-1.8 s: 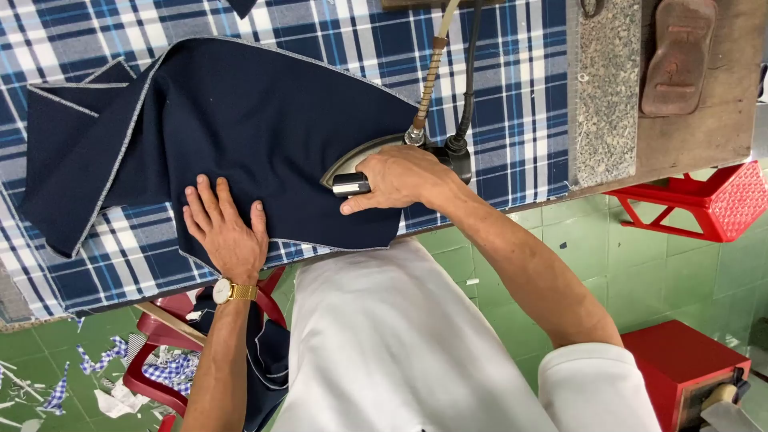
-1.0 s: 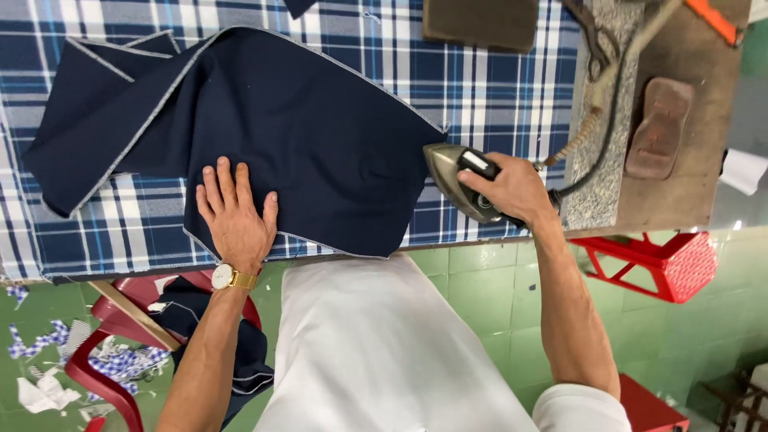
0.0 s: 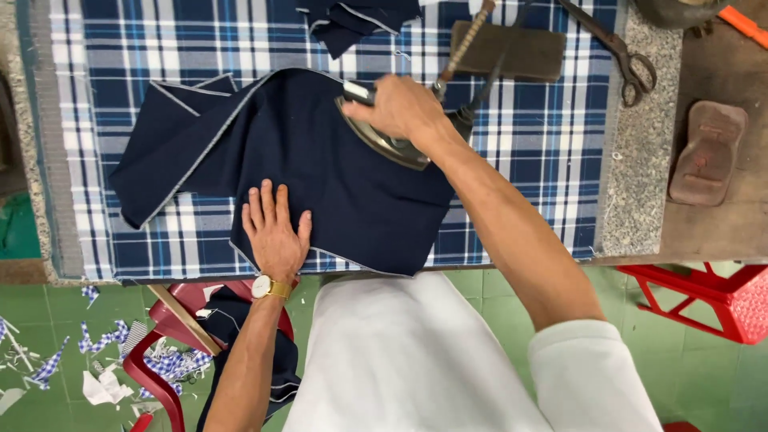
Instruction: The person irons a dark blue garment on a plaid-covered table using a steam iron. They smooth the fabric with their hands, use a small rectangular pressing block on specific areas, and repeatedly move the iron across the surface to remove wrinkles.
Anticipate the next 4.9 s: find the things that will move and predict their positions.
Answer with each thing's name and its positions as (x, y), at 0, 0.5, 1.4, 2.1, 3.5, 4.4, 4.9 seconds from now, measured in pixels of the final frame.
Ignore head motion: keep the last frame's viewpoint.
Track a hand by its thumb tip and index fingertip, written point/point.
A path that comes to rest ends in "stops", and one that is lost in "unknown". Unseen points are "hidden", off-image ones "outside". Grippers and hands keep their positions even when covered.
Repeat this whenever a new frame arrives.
steam iron: (402, 126) (483, 166) (436, 200) (444, 204) (427, 183) (542, 223) (578, 177)
rectangular pressing block: (508, 52) (508, 52) (508, 52) (508, 52) (213, 264) (408, 195) (408, 197)
left hand: (307, 211)/(282, 186) (310, 210)/(283, 185) (311, 205)/(292, 185) (470, 99)/(474, 49) (223, 290)/(238, 258) (384, 215)/(416, 171) (384, 209)/(417, 174)
right hand: (343, 108)/(390, 118) (440, 167)/(465, 169) (384, 229)/(408, 218) (390, 234)/(400, 205) (372, 214)/(385, 192) (503, 245)/(519, 246) (545, 155)/(566, 167)

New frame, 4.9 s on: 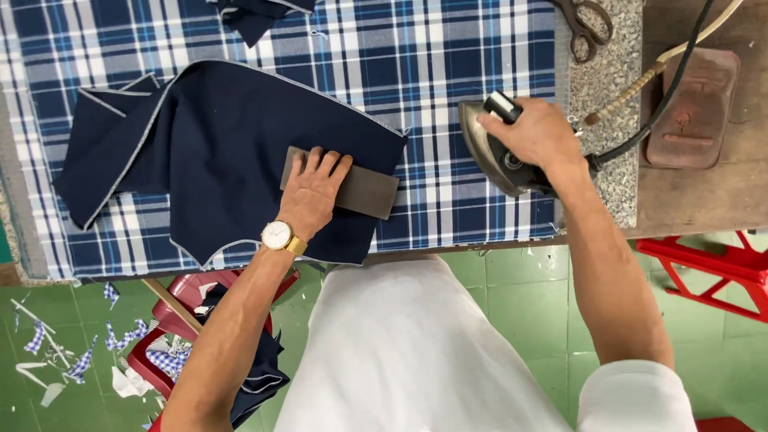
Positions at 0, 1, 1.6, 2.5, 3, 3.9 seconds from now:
steam iron: (514, 149) (510, 121) (514, 122) (521, 106) (542, 97) (541, 87)
rectangular pressing block: (341, 184) (343, 185) (342, 185) (345, 182) (351, 181) outside
left hand: (320, 198)/(349, 160) (318, 196)/(349, 158) (327, 204)/(352, 161) (331, 204)/(356, 161) (339, 193)/(366, 165) (332, 129)/(334, 87)
right hand: (474, 127)/(502, 139) (487, 75)/(514, 77) (489, 65)/(515, 76) (504, 34)/(528, 47) (519, 23)/(552, 22) (520, 12)/(550, 30)

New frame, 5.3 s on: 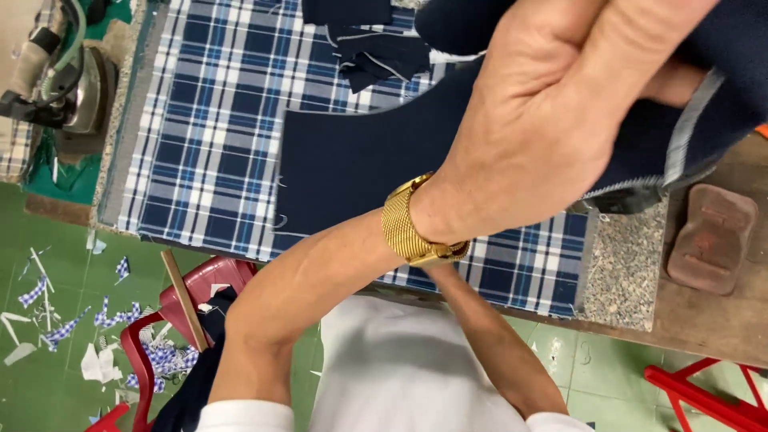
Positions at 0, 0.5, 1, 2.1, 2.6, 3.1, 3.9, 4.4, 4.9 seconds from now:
steam iron: (624, 199) (624, 199) (624, 199) (624, 199) (624, 199) (611, 181) (638, 229) (399, 257) (550, 218)
navy trouser panel: (396, 150) (390, 98) (314, 110) (329, 182) (307, 174) stops
right hand: (397, 214)/(414, 192) (478, 151)/(475, 133) (534, 212)/(534, 179) (514, 250)/(523, 236) (507, 213)/(530, 195) (591, 154)/(615, 116) (620, 179)/(636, 177) (348, 244)/(371, 229) (539, 157)/(558, 164)

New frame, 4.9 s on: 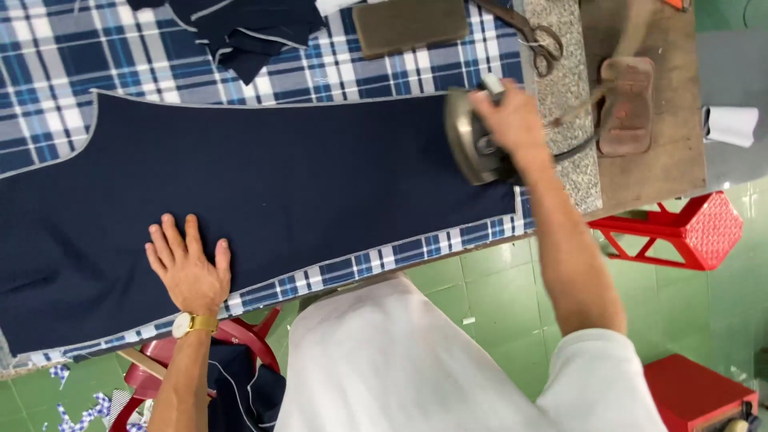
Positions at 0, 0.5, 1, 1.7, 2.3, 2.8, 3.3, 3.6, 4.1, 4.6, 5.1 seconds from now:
steam iron: (485, 138) (460, 157) (321, 195) (478, 128) (338, 205) (176, 160) (215, 131) (355, 150) (496, 124) (441, 149) (234, 224)
left hand: (222, 240)/(190, 216) (223, 237)/(190, 213) (267, 426)/(315, 395) (171, 286)/(173, 264) (90, 306)/(50, 297) (90, 308)/(50, 297) (87, 314)/(47, 299) (82, 312)/(47, 300) (89, 306)/(54, 294) stops
right hand: (472, 93)/(490, 92) (420, 144)/(435, 131) (241, 228)/(253, 198) (437, 101)/(464, 117) (233, 254)/(252, 220) (2, 192)/(62, 167) (79, 116)/(122, 108) (286, 120)/(314, 123) (489, 68)/(500, 88) (397, 119)/(419, 132) (120, 275)/(155, 245)

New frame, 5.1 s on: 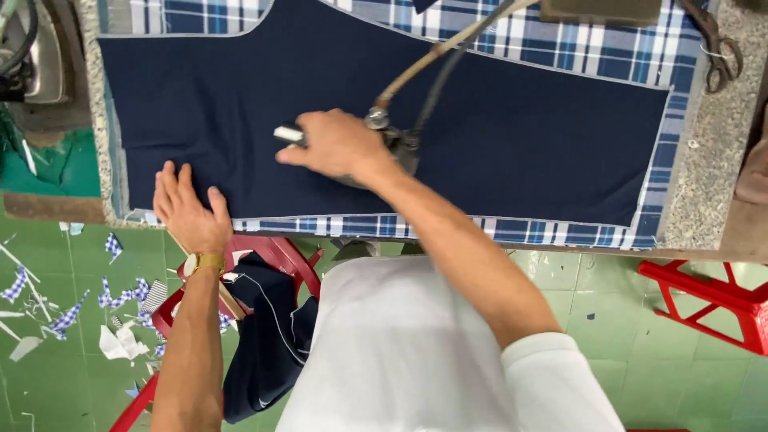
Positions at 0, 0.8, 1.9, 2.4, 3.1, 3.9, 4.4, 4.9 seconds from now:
steam iron: (348, 151) (540, 190) (578, 196) (397, 142) (585, 135) (624, 162) (431, 168) (471, 171)
right hand: (278, 156)/(302, 141) (521, 149)/(535, 166) (550, 171)/(559, 178) (340, 132)/(360, 135) (581, 81)/(583, 103) (622, 111)/(622, 138) (374, 161)/(391, 161) (424, 151)/(435, 152)

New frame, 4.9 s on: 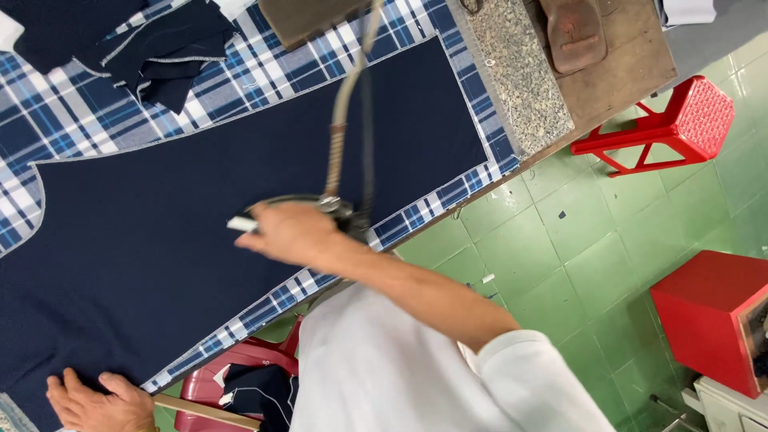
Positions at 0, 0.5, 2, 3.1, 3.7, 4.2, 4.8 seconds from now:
steam iron: (300, 224) (465, 131) (104, 214) (437, 112) (414, 133) (244, 275) (304, 242)
right hand: (237, 243)/(260, 228) (445, 91)/(466, 101) (10, 215)/(65, 203) (409, 61)/(432, 85) (375, 107)/(402, 115) (172, 328)/(207, 301) (239, 273)/(265, 260)

